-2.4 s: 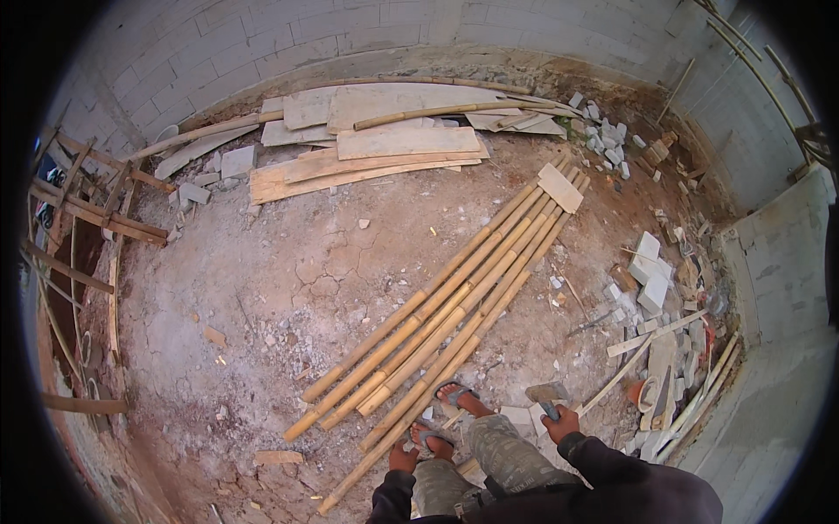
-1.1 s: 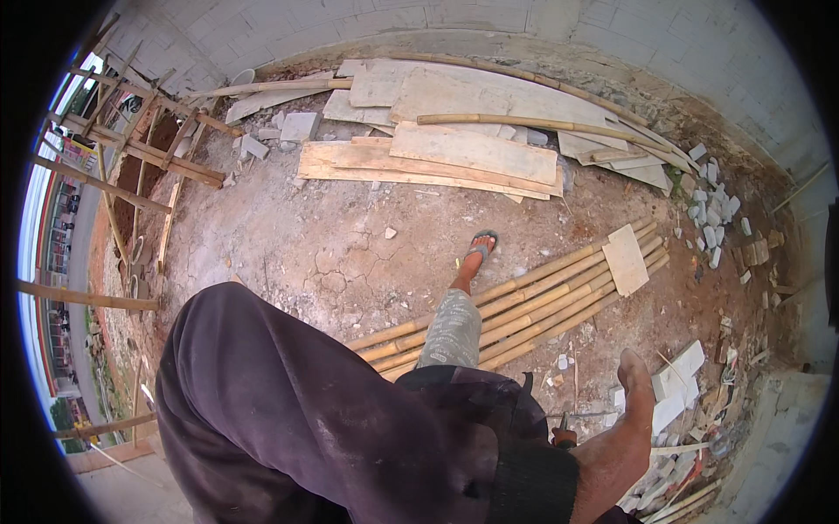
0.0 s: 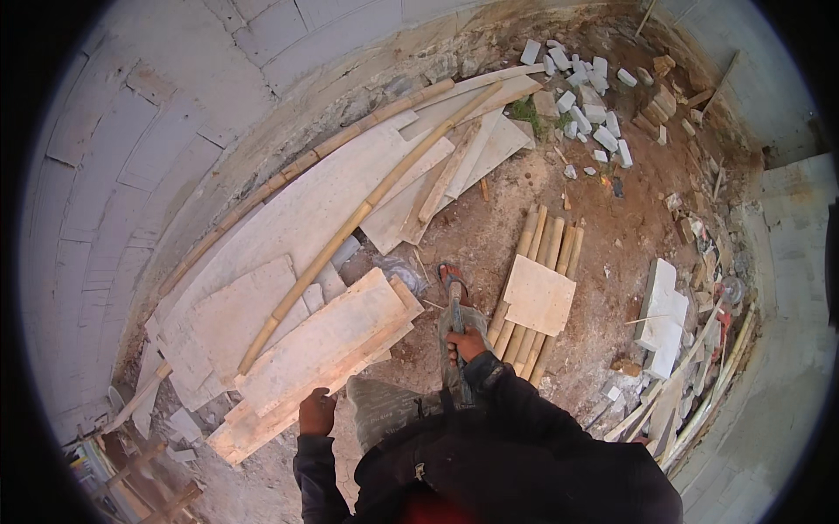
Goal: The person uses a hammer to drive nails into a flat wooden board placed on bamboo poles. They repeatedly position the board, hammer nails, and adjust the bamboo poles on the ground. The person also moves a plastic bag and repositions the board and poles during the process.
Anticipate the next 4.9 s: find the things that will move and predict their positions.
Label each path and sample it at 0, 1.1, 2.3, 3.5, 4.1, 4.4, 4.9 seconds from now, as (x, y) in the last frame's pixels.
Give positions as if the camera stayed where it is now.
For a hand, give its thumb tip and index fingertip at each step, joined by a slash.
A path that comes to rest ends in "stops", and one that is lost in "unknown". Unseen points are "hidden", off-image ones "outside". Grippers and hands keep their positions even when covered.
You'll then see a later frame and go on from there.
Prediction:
hammer with dark handle: (458, 318) (455, 335) (474, 281) (367, 260) (336, 393) (346, 439) (350, 481)
long wooden plank with batten: (446, 176) (451, 167) (454, 197) (335, 315) (365, 438) (377, 472) (408, 522)
left hand: (337, 397)/(328, 388) (430, 230)/(417, 216) (440, 210)/(450, 231) (372, 383)/(344, 392) (397, 487)/(411, 485) (446, 515)/(453, 516) outside
right hand: (444, 332)/(449, 330) (443, 340)/(447, 345) (458, 269)/(464, 274) (346, 263)/(355, 261) (323, 402)/(328, 392) (337, 448)/(340, 440) (348, 490)/(359, 482)

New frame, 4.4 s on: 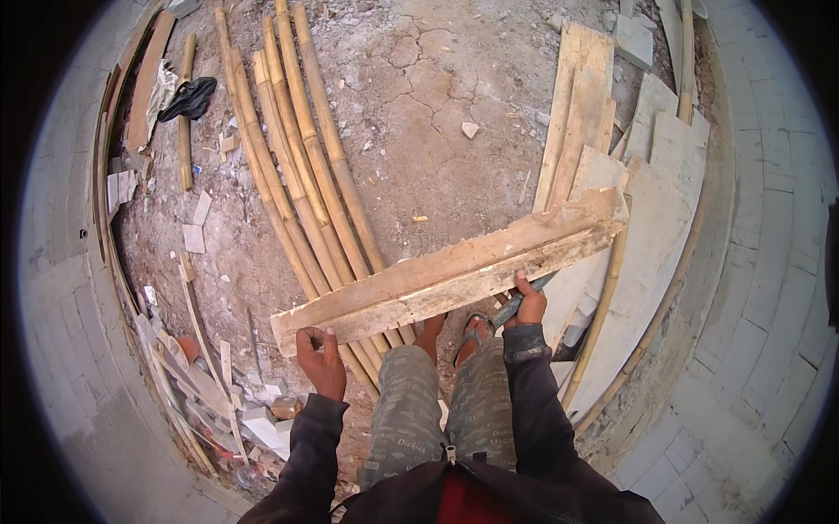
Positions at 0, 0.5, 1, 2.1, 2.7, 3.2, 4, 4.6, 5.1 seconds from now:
hammer with dark handle: (522, 296) (466, 213) (482, 148) (364, 108) (269, 120) (255, 141) (255, 137) (249, 143) (245, 143)
long wooden plank with batten: (452, 275) (334, 217) (284, 177) (303, 166) (300, 164) (304, 168) (291, 174) (327, 201) (356, 194)
left hand: (335, 329)/(326, 331) (230, 288)/(243, 283) (220, 235)/(227, 248) (298, 173)/(306, 188) (294, 171)/(292, 191) (299, 174)/(300, 195) (294, 168)/(296, 187) (300, 209)/(302, 229) (299, 207)/(303, 222)
right hand: (523, 270)/(520, 269) (457, 191)/(447, 202) (463, 158)/(472, 160) (365, 123)/(374, 115) (280, 110)/(279, 109) (262, 131)/(253, 133) (267, 128)/(256, 130) (263, 133)/(252, 133) (260, 132)/(249, 132)

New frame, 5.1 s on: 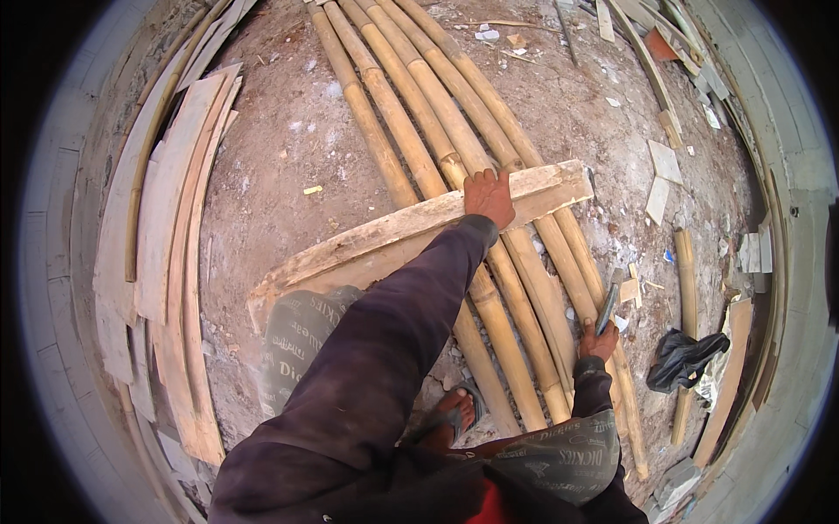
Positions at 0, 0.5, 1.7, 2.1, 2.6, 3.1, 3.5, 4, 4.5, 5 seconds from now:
hammer with dark handle: (608, 304) (602, 306) (589, 286) (587, 287) (588, 296) (585, 296) (582, 305) (556, 329) (658, 316) (718, 285)
long wooden plank with batten: (419, 229) (416, 220) (437, 151) (453, 166) (455, 182) (462, 95) (473, 47) (545, 185) (570, 150) (663, 161)
left hand: (508, 203)/(499, 180) (502, 205)/(493, 180) (476, 193)/(469, 160) (490, 220)/(487, 182) (497, 232)/(494, 200) (540, 147)/(548, 101) (605, 90)/(634, 71) (674, 164)/(683, 160) (709, 113)/(712, 109) (766, 164)/(769, 166)
right hand: (588, 321)/(604, 321) (581, 321)/(598, 321) (569, 305)/(585, 302) (568, 305)/(583, 304) (569, 312)/(584, 310) (567, 310)/(582, 311) (565, 317)/(579, 318) (549, 342)/(558, 343) (656, 330)/(656, 344) (724, 279)/(717, 301)

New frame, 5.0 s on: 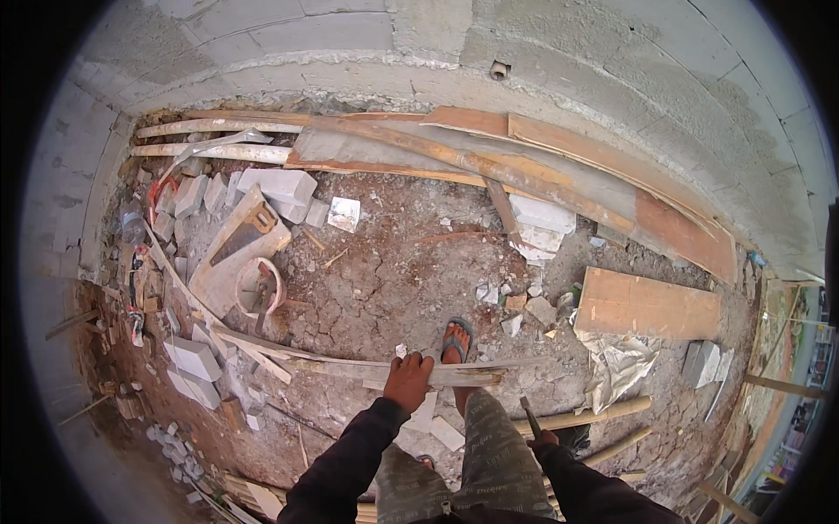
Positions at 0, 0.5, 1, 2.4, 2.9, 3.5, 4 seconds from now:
hammer with dark handle: (531, 419) (518, 392) (497, 310) (238, 211) (213, 218) (307, 207) hidden
long wooden plank with batten: (409, 372) (466, 232) stops
hand saw with wooden handle: (243, 233) (243, 233) (243, 233) (250, 251) (236, 284) (267, 171) (340, 162)
wide stained plywood board: (233, 259) (233, 259) (233, 259) (233, 259) (233, 259) (293, 290) (335, 290)
left hand: (428, 388)/(429, 365) (477, 255)/(472, 228) (352, 281)/(345, 276) (227, 233)/(242, 254) (215, 285)/(221, 280) (255, 170)/(255, 174) (347, 154)/(346, 164)
right hand: (523, 443)/(538, 440) (500, 409)/(513, 415) (495, 341)/(503, 335) (240, 221)/(239, 215) (210, 239)/(214, 228) (295, 243)/(302, 234) (354, 235)/(360, 238)

